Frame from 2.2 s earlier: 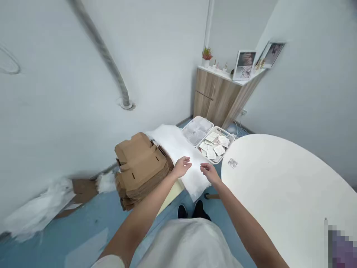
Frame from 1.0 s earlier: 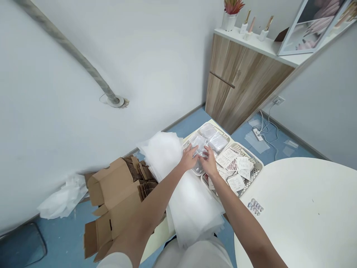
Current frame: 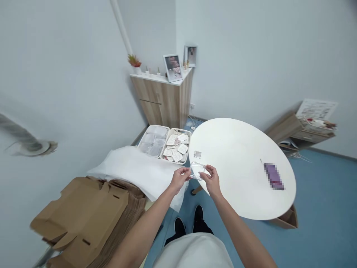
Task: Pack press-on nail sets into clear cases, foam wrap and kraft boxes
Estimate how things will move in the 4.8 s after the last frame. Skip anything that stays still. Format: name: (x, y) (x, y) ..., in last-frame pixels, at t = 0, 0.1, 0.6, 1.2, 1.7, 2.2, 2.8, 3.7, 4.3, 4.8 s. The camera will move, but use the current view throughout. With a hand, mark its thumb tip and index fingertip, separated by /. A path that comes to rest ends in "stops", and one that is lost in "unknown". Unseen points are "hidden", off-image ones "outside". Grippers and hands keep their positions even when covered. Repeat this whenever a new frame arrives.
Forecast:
clear plastic hinged case: (197, 171) (206, 173) (246, 181) (251, 176) (252, 174) (252, 176) (257, 175) (250, 178) (245, 179) (239, 180)
left hand: (191, 171)/(191, 170) (201, 174)/(200, 173) (247, 185)/(243, 179) (254, 171)/(252, 173) (258, 184)/(253, 165) (258, 186)/(251, 166) (263, 184)/(252, 166) (254, 187)/(250, 181) (247, 186)/(242, 179) (239, 189)/(236, 183)
right hand: (202, 173)/(207, 166) (214, 176)/(217, 172) (255, 185)/(255, 185) (265, 179)/(262, 174) (265, 180)/(265, 171) (263, 186)/(260, 172) (268, 182)/(265, 171) (263, 173)/(257, 175) (259, 188)/(255, 185) (251, 189)/(249, 185)

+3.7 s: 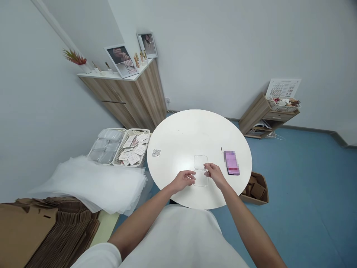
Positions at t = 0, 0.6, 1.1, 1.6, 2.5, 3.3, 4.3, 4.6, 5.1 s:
left hand: (196, 182)/(196, 175) (195, 181)/(193, 173) (195, 183)/(194, 177) (194, 185)/(194, 178) (184, 187)/(183, 180) (141, 171)/(142, 165) (154, 161)/(152, 154) (153, 161)/(152, 154) (153, 166)/(152, 155)
right hand: (207, 165)/(204, 168) (206, 181)/(206, 177) (206, 181)/(205, 177) (206, 186)/(205, 178) (206, 177)/(206, 172) (152, 166)/(156, 161) (156, 160)/(162, 152) (157, 155)/(161, 151) (158, 160)/(163, 155)

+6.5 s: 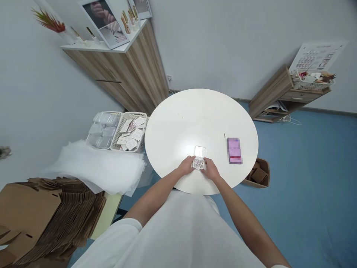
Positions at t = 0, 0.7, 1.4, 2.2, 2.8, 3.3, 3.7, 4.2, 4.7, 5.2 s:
clear plastic hinged case: (199, 156) (199, 156) (199, 156) (194, 148) (194, 149) (194, 153) (194, 155) (195, 151) (198, 153) (199, 153)
press-on nail set card: (199, 163) (199, 164) (194, 162) (194, 155) (194, 155) (194, 155) (195, 155) (196, 153) (198, 154) (199, 154)
left hand: (194, 169)/(197, 159) (194, 170)/(196, 162) (190, 166)/(192, 158) (187, 161)/(186, 153) (188, 159)/(188, 157) (187, 156)/(188, 156) (188, 157)/(188, 156) (191, 155)/(190, 152) (193, 158)/(195, 156) (193, 158)/(193, 154)
right hand: (203, 170)/(204, 159) (203, 171)/(205, 159) (198, 169)/(199, 159) (200, 153)/(202, 148) (200, 146)/(199, 144) (203, 151)/(201, 150) (202, 157)/(202, 154) (200, 155)/(202, 151) (204, 159)/(206, 153) (204, 158)/(207, 154)

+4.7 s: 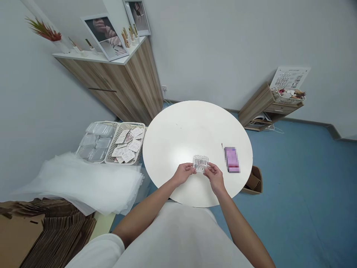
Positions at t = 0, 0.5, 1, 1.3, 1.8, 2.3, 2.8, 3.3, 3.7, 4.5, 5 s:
clear plastic hinged case: (200, 164) (201, 164) (200, 164) (195, 163) (161, 157) (153, 149) stops
press-on nail set card: (200, 165) (201, 164) (200, 164) (195, 163) (162, 157) hidden hidden hidden (152, 148) stops
left hand: (196, 169)/(197, 167) (196, 169)/(195, 164) (195, 170)/(193, 164) (191, 169)/(187, 161) (159, 164)/(154, 157) (153, 158)/(148, 150) (154, 160)/(148, 151) (154, 160)/(147, 152) (150, 176)/(148, 169) (119, 201)/(116, 190) (114, 200)/(111, 193)
right hand: (207, 169)/(208, 164) (206, 169)/(208, 164) (206, 169)/(208, 164) (198, 173)/(203, 157) (162, 164)/(165, 150) (154, 155)/(158, 143) (156, 154)/(160, 143) (158, 159)/(164, 147) (162, 168)/(163, 159) (119, 191)/(114, 181) (113, 184)/(112, 178)

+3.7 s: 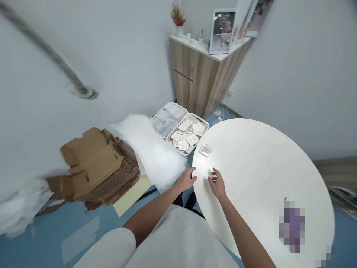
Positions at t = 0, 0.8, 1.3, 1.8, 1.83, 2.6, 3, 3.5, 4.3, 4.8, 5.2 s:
white foam wrap sheet: (150, 147) (150, 147) (152, 148) (147, 147) (147, 148) (223, 182) (241, 186) (234, 189) (233, 190) (234, 189) (231, 187)
left hand: (196, 177)/(196, 168) (161, 177)/(162, 166) (159, 174)/(158, 166) (155, 157)/(150, 153) (156, 157)/(152, 152) (226, 185)/(226, 172) (238, 188)/(234, 178) (233, 185)/(228, 174) (226, 205)/(233, 196) (224, 203)/(232, 194) (213, 172)/(211, 160)
right hand: (210, 178)/(213, 169) (166, 169)/(165, 158) (164, 160)/(164, 155) (161, 154)/(163, 159) (163, 155)/(165, 159) (247, 206)/(253, 201) (270, 223)/(272, 223) (258, 221)/(256, 222) (245, 223)/(247, 215) (245, 222)/(247, 215) (227, 187)/(228, 180)

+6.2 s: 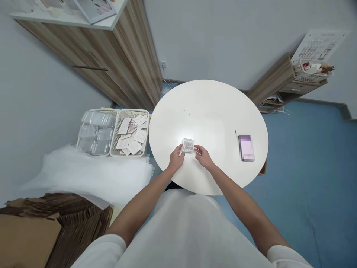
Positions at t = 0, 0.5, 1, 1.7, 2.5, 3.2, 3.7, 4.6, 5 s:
clear plastic hinged case: (188, 146) (211, 161) (210, 163) (210, 165) (210, 165) (209, 165) (209, 178) (208, 166) (209, 166)
press-on nail set card: (188, 146) (212, 161) (211, 163) (212, 166) hidden hidden hidden hidden hidden
white foam wrap sheet: (204, 149) (204, 149) (204, 149) (205, 149) (204, 148) (204, 149) (203, 157) (203, 152) (203, 154)
left hand: (183, 153)/(182, 144) (206, 170)/(205, 160) (204, 174)/(203, 163) (201, 176)/(201, 178) (196, 163)/(194, 163) (206, 177)/(207, 168) (205, 183)/(206, 177) (203, 163)/(200, 164) (192, 163)/(191, 157)
right hand: (197, 158)/(194, 146) (223, 174)/(217, 162) (218, 177)/(216, 168) (219, 179)/(217, 177) (221, 167)/(220, 170) (214, 176)/(213, 170) (215, 183)/(212, 177) (217, 162)/(213, 160) (225, 164)/(225, 156)

